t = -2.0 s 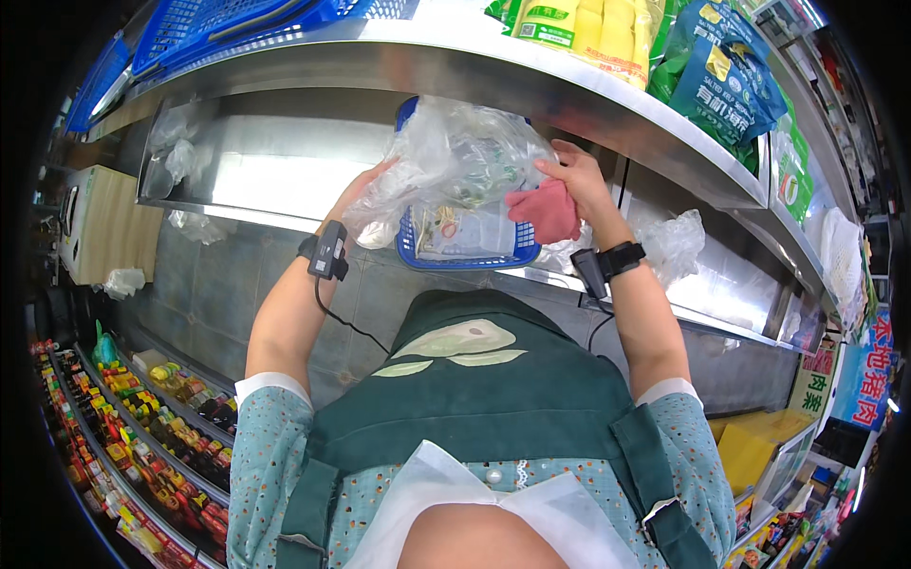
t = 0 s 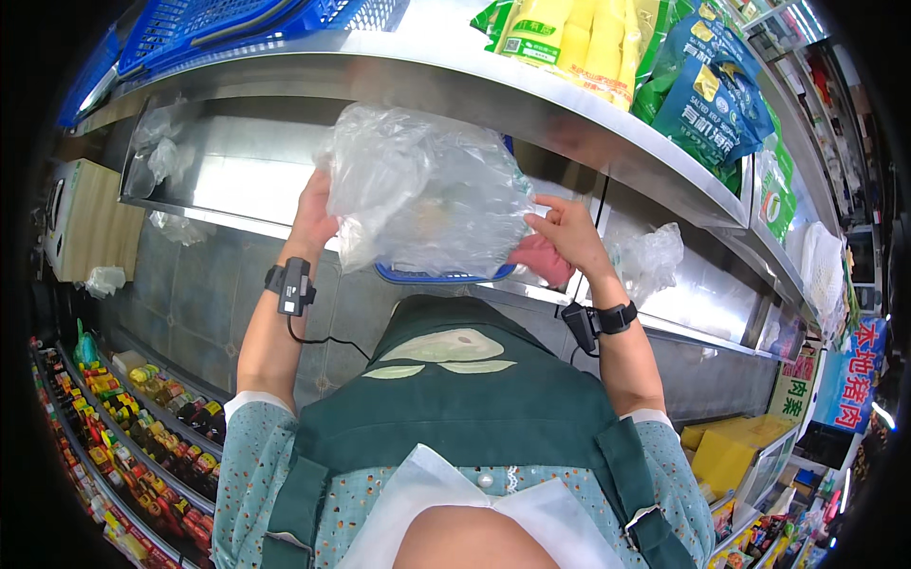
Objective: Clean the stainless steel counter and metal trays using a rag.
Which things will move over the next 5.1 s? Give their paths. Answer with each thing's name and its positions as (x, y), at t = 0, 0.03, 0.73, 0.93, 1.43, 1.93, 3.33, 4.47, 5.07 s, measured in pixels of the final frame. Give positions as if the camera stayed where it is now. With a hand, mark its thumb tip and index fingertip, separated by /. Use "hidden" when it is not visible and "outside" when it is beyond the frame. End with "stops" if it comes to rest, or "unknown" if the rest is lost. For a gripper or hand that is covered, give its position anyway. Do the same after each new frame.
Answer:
pink rag: (541, 257) (542, 266) (617, 262) (607, 264) (599, 304) (569, 360) (672, 473) (729, 380) (806, 323)
crumpled clear plastic bag: (427, 192) (428, 199) (606, 218) (607, 211) (590, 228) stops
blue basket with paper liner and vegetable scraps: (444, 235) (444, 235) (444, 235) (446, 200) (447, 203) (440, 209) (721, 409) (740, 318) (760, 335)
left hand: (338, 174)/(349, 150) (342, 175)/(353, 150) (499, 249)/(519, 203) (398, 225)/(383, 196) (389, 243)/(381, 234) (373, 261)/(372, 240) (704, 396)/(705, 384) (818, 292)/(819, 272) (809, 254)/(804, 243)
right hand: (527, 220)/(530, 202) (529, 221)/(534, 202) (647, 235)/(629, 231) (635, 231)/(618, 235) (617, 264)/(611, 270) (595, 322)/(591, 323) (691, 461)/(693, 453) (744, 358)/(739, 364) (830, 299)/(829, 293)

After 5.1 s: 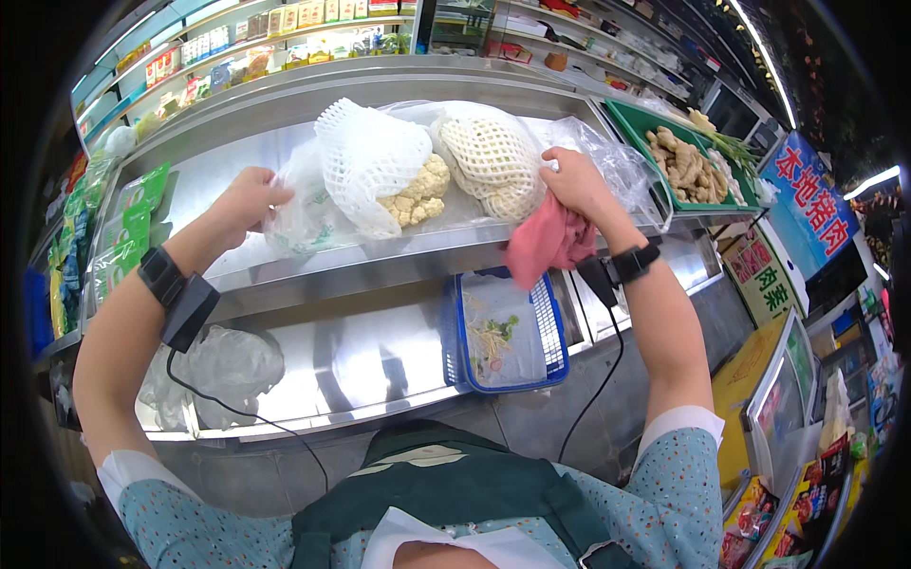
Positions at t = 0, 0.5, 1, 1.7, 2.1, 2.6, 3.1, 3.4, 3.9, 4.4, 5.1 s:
pink rag: (547, 242) (558, 188) (601, 156) (666, 187) (602, 158) (552, 126) (503, 168) (554, 180) (258, 222) (554, 145) (431, 128)
plastic bag of cauliflower: (420, 171) (410, 152) (444, 136) (447, 150) (473, 195) (514, 189) (267, 559) (310, 559) (326, 514) (322, 498) (323, 507)
yellow-green vegetable scrap: hidden hidden hidden hidden hidden hidden hidden hidden (265, 276) (207, 312) (207, 312)
left hand: (294, 197)/(287, 196) outside unknown
right hand: (543, 164)/(546, 159) (555, 111)/(556, 113) (636, 63)/(626, 71) (711, 109)/(686, 105) (639, 68)/(616, 76) (595, 60)/(579, 65) (494, 189)/(489, 163) (563, 205)/(553, 184) (274, 265)/(248, 246) (538, 138)/(533, 119) (429, 154)/(418, 136)

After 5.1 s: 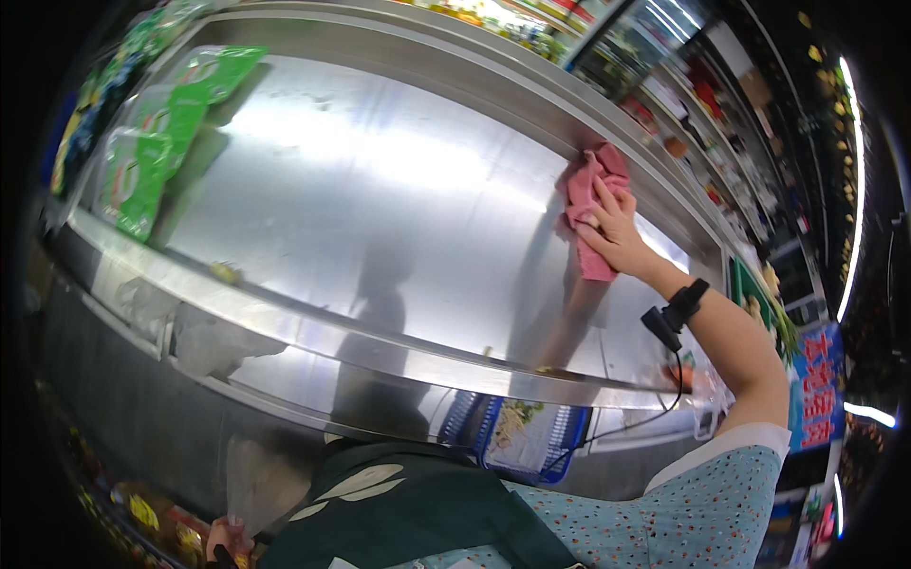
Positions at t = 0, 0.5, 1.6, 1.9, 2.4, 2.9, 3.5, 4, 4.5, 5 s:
pink rag: (595, 203) (236, 193) (209, 253) (202, 243) (252, 241) (249, 254) (249, 254) (238, 238) (152, 219) (250, 262)
plastic bag of cauliflower: (268, 481) (278, 499) (260, 486) (259, 478) (265, 483) (262, 496) (270, 494) (262, 498) (258, 487) (263, 490)
green-labeled food tray pack: (132, 182) (132, 182) (132, 182) (132, 182) (132, 182) (122, 172) (168, 119) (152, 140) stops
green-labeled food tray pack: (168, 119) (168, 119) (168, 119) (168, 119) (168, 119) (168, 119) (208, 63) (200, 84) stops
yellow-green vegetable scrap: (225, 272) (255, 264) (465, 353) stops
left hand: (241, 521)/(239, 519) (262, 531)/(260, 529) (249, 542)/(246, 532) (249, 532)/(248, 524) (251, 534)/(251, 527) (260, 535)/(258, 527) (263, 536)/(261, 528) (265, 540)/(262, 532) (258, 535)/(256, 527) (252, 523)/(250, 515)
right hand: (578, 231)/(577, 201) (265, 248)/(237, 224) (188, 252)/(180, 239) (180, 249)/(166, 241) (308, 301)/(280, 285) (153, 228)/(117, 226) (223, 136)/(175, 138) (256, 243)/(235, 235) (117, 217)/(106, 220) (271, 273)/(225, 275)

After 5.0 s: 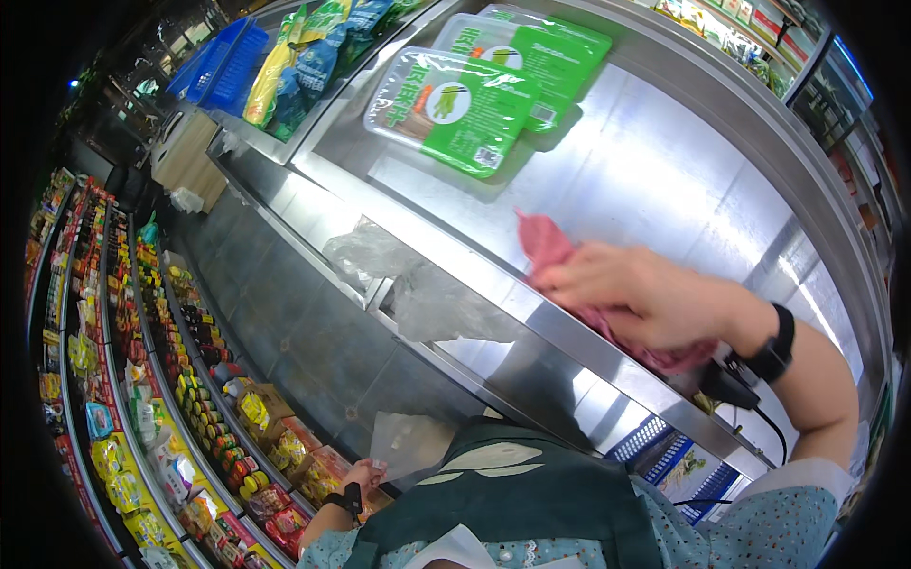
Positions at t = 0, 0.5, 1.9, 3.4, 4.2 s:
pink rag: (598, 299) (659, 349) (814, 429) (843, 416) (807, 466)
plastic bag of cauliflower: (410, 444) (417, 440) hidden (434, 431) (431, 429)
clear bag of carrots: hidden hidden (844, 469) (856, 451) (858, 446)
left hand: (382, 468)/(384, 460) (383, 472)/(385, 466) (410, 454)/(414, 449) (414, 450)/(417, 447) (405, 458)/(409, 456)
right hand: (605, 309)/(556, 298) (659, 358)/(629, 344) (803, 471)/(823, 434) (855, 429)/(862, 404) (808, 488)/(813, 476)

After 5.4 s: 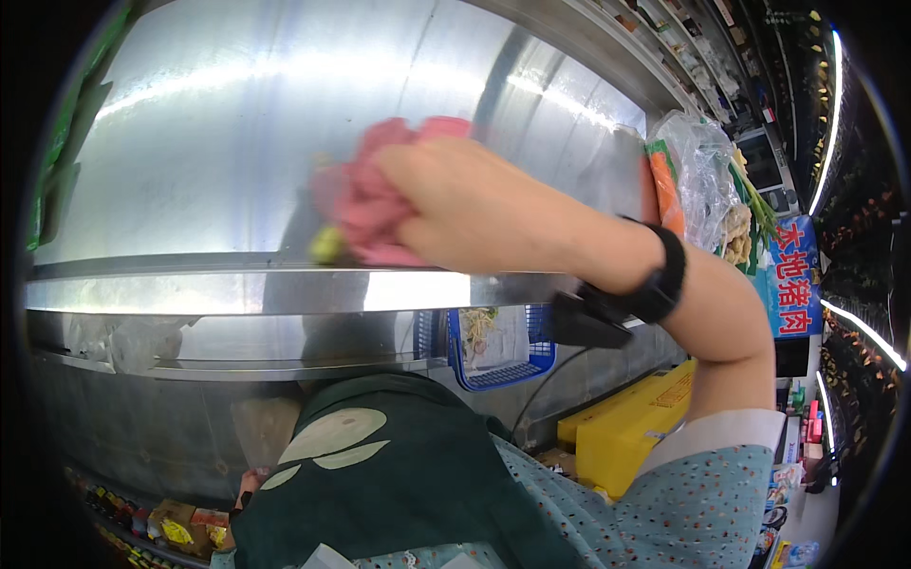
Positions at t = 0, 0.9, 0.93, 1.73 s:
pink rag: (382, 192) (436, 93) (386, 101) (357, 112)
plastic bag of cauliflower: (266, 430) (270, 443) (270, 446) (280, 452)
left hand: (267, 471)/(267, 465) (274, 481)/(273, 478) (275, 482)/(275, 480) (293, 490)/(292, 493)
right hand: (431, 228)/(423, 205) (504, 117)/(501, 86) (473, 122)/(464, 88) (388, 88)/(364, 63)

